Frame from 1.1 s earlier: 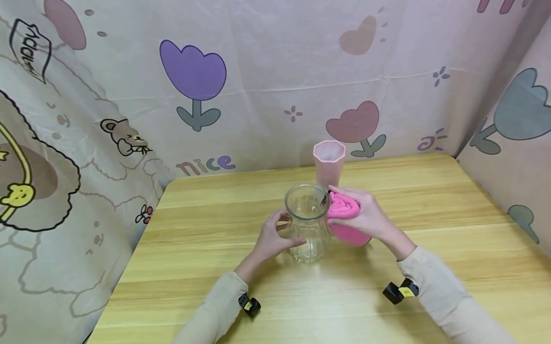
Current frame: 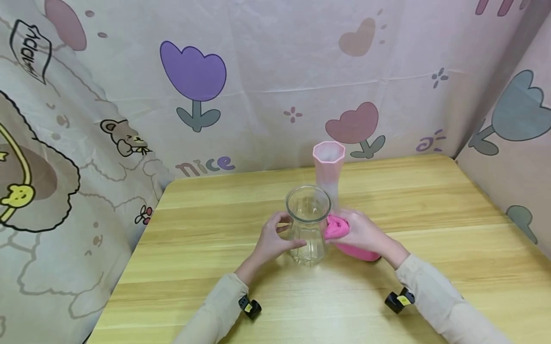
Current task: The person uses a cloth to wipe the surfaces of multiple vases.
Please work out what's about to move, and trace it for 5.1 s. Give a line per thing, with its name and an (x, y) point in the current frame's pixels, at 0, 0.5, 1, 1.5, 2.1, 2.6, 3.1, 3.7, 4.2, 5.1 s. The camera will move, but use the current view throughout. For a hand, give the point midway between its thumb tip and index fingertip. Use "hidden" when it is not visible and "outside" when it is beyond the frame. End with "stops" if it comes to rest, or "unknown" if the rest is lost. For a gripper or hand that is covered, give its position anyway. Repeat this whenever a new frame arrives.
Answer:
pink cloth: (347, 238) (348, 236) (354, 235) (348, 217) (354, 241) (347, 240) (348, 238) (357, 241) (359, 231) (358, 231)
left hand: (295, 231) (296, 231) (295, 231) (295, 231) (295, 232) (295, 231) (294, 232) (294, 230) (300, 220) (302, 218)
right hand: (321, 231) (323, 231) (329, 226) (324, 209) (325, 234) (321, 232) (321, 233) (328, 234) (335, 220) (334, 220)

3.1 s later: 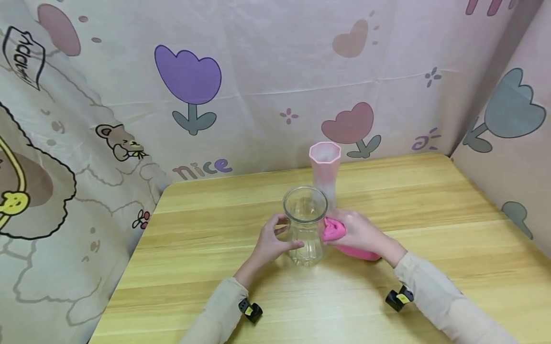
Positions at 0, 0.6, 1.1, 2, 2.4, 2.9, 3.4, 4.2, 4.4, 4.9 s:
pink cloth: (345, 238) (354, 240) (356, 231) (356, 231) (356, 233) (354, 235) (354, 236) (342, 218) (340, 222) (343, 238)
left hand: (292, 232) (292, 231) (298, 221) (300, 218) (293, 219) (291, 219) (284, 219) (288, 229) stops
right hand: (318, 233) (326, 234) (332, 220) (331, 220) (331, 222) (329, 225) (329, 225) (322, 209) (315, 214) (316, 230)

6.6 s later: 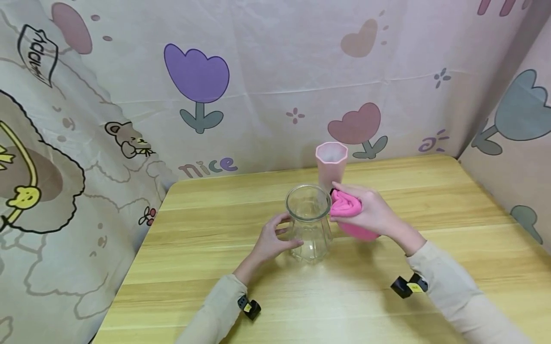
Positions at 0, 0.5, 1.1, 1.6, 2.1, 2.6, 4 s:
pink cloth: (350, 215) (347, 214) (343, 226) (348, 233) (349, 237) (350, 240) (401, 231)
left hand: (294, 230) (294, 230) (294, 230) (294, 229) (294, 230) (294, 229) (262, 216)
right hand: (330, 205) (328, 203) (320, 216) (322, 225) (323, 229) (320, 232) (376, 207)

